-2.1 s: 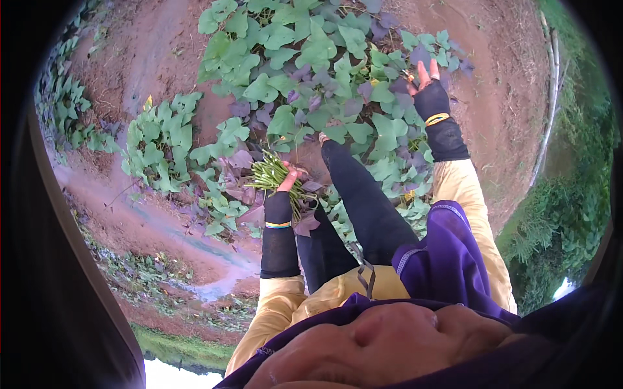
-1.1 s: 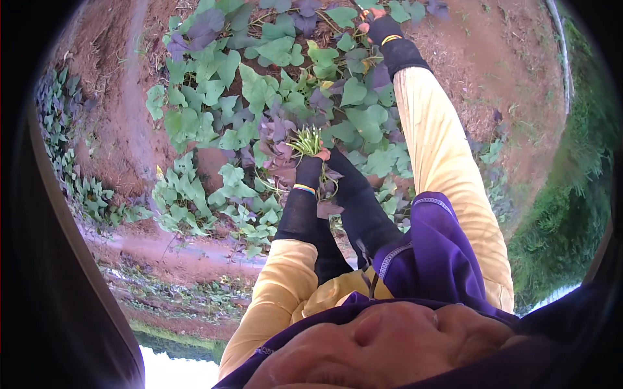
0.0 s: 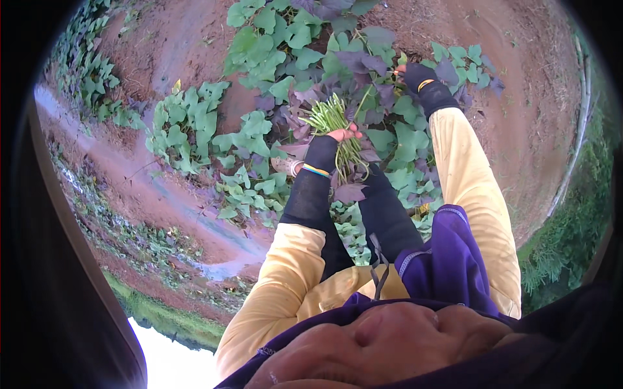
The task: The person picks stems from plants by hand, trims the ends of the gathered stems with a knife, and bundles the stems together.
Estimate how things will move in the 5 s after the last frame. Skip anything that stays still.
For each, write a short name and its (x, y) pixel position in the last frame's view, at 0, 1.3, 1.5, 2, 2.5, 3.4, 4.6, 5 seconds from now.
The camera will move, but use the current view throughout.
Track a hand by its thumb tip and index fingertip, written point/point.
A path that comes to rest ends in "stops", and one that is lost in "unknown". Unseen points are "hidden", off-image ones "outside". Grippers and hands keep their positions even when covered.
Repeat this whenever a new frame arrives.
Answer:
bunch of green stems with purple leaves: (333, 126) (242, 208) (234, 215) (204, 264) (171, 238) (168, 217) (210, 188) (138, 131)
small knife with orange handle: (397, 72) (256, 193) (237, 205) (205, 220) (184, 192) (367, 45) (137, 31) hidden
left hand: (346, 132)/(356, 130) (242, 209)/(243, 195) (233, 217)/(232, 202) (207, 271)/(196, 252) (169, 236)/(167, 230) (172, 215)/(177, 215) (216, 187)/(222, 195) (139, 126)/(149, 133)
right hand: (402, 81)/(403, 70) (258, 198)/(254, 194) (239, 209)/(236, 204) (204, 212)/(206, 222) (186, 196)/(193, 191) (337, 41)/(346, 37) (138, 38)/(145, 28) outside

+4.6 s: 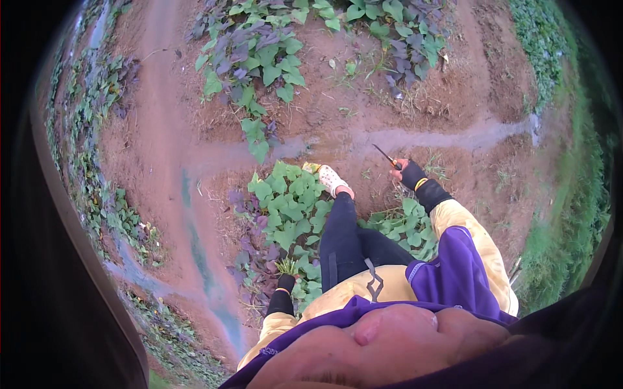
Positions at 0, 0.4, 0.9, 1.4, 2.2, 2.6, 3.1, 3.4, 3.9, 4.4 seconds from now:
bunch of green stems with purple leaves: (284, 268) (270, 178) (313, 122) (390, 72) (378, 61) (377, 62) (364, 42) (369, 46) (382, 30) (392, 41)
small knife with orange handle: (388, 159) (459, 155) (416, 95) (405, 95) (423, 82) (408, 44) (390, 41) (392, 46) (381, 39) (409, 51)
left hand: (297, 274)/(293, 279) (282, 183)/(278, 193) (339, 125)/(336, 126) (411, 78)/(404, 86) (387, 60)/(388, 62) (384, 61)/(387, 62) (366, 36)/(368, 36) (373, 40)/(376, 41) (385, 26)/(388, 28) (412, 45)/(408, 53)
right hand: (389, 172)/(394, 169) (452, 167)/(456, 166) (411, 105)/(416, 103) (405, 98)/(405, 95) (422, 88)/(423, 90) (398, 42)/(395, 43) (391, 44)/(388, 40) (388, 48)/(388, 51) (384, 41)/(382, 42) (409, 52)/(410, 53)

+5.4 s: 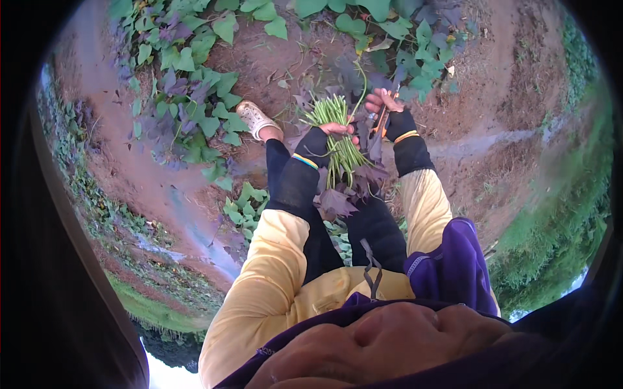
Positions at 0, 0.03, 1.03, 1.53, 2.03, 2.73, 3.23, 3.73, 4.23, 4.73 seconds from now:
bunch of green stems with purple leaves: (336, 131) (337, 136) (271, 147) (257, 194) (221, 191) (195, 148) (203, 147) (241, 141) (249, 46) (257, 27)
small knife with orange handle: (386, 109) (391, 96) (295, 141) (259, 122) (195, 129) (192, 83) (207, 53) (240, 6) (288, 31) outside
left hand: (341, 123)/(353, 115) (342, 129)/(355, 121) (270, 138)/(278, 121) (253, 201)/(258, 158) (210, 183)/(206, 177) (188, 139)/(187, 130) (198, 142)/(195, 131) (226, 129)/(237, 112) (246, 38)/(268, 15) (264, 20)/(289, 3)
right hand: (387, 90)/(382, 90) (382, 90)/(379, 88) (309, 148)/(287, 137) (258, 145)/(268, 146) (201, 131)/(193, 124) (192, 90)/(193, 79) (206, 62)/(210, 51) (236, 35)/(243, 22) (301, 35)/(289, 23) outside

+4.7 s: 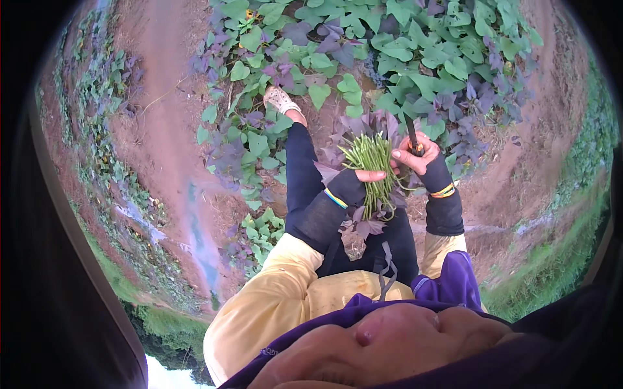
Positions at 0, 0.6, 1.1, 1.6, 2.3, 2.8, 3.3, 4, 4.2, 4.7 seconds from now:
bunch of green stems with purple leaves: (373, 170) (247, 113) (227, 111) (227, 109) (229, 112) (229, 100) (273, 100) (332, 114) (338, 108) (359, 114)
small knife with orange handle: (413, 138) (239, 71) (154, 100) (184, 100) (187, 43) (228, 85) (243, 41) (343, 29) (365, 82) (386, 74)
left hand: (382, 176)/(393, 159) (239, 105)/(245, 94) (221, 106)/(224, 105) (220, 104)/(222, 103) (222, 106)/(227, 105) (224, 90)/(231, 83) (279, 85)/(286, 82) (351, 104)/(342, 93) (346, 101)/(345, 85) (361, 117)/(374, 97)
right hand: (394, 153)/(403, 155) (242, 86)/(248, 81) (158, 102)/(149, 92) (186, 102)/(175, 99) (188, 47)/(188, 42) (229, 93)/(229, 86) (240, 35)/(242, 33) (349, 40)/(336, 30) (381, 77)/(359, 64) (373, 86)/(376, 88)

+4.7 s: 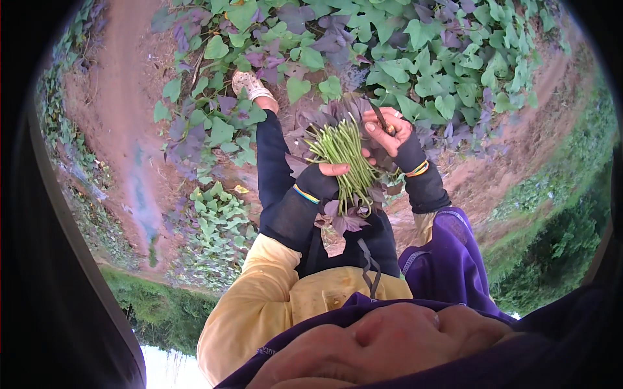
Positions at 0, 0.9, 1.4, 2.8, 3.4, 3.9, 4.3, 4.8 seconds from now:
bunch of green stems with purple leaves: (344, 158) (271, 117) (288, 93) (304, 146) (320, 142) (311, 147) (296, 102) (358, 96)
small knife with orange handle: (382, 120) (357, 89) (359, 87) (395, 55) (351, 139) (300, 92) (365, 75) (401, 87)
left hand: (347, 166)/(362, 140) (292, 112)/(285, 96) (312, 107)/(310, 93) (308, 134)/(313, 121) (319, 137)/(337, 130) (300, 147)/(314, 113) (293, 88)/(295, 80) (373, 105)/(374, 95)
right hand: (365, 129)/(366, 130) (348, 100)/(353, 97) (344, 98)/(344, 87) (368, 66)/(372, 56) (347, 143)/(345, 136) (299, 105)/(302, 110) (362, 80)/(365, 79) (395, 101)/(401, 97)

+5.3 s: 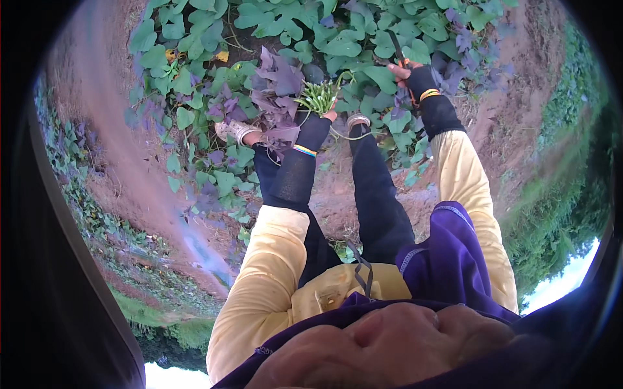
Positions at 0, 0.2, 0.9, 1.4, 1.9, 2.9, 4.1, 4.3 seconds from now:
bunch of green stems with purple leaves: (311, 99) (348, 125) (363, 151) (415, 184) (274, 143) (210, 55) (242, 92) (253, 132)
small knife with orange handle: (400, 56) (379, 84) (399, 131) (421, 129) outside (218, 94) outside (242, 37)
left hand: (334, 110)/(335, 99) (361, 139)/(364, 124) (363, 155)/(380, 140) (403, 206)/(437, 172) (274, 148)/(279, 118) (216, 49)/(221, 39) (264, 90)/(249, 67) (276, 128)/(259, 100)
right hand: (393, 67)/(397, 72) (371, 95)/(370, 94) (389, 143)/(385, 139) (409, 151)/(407, 145) (269, 16)/(273, 7) (221, 94)/(201, 84) (227, 0)/outside (235, 63)/(250, 58)

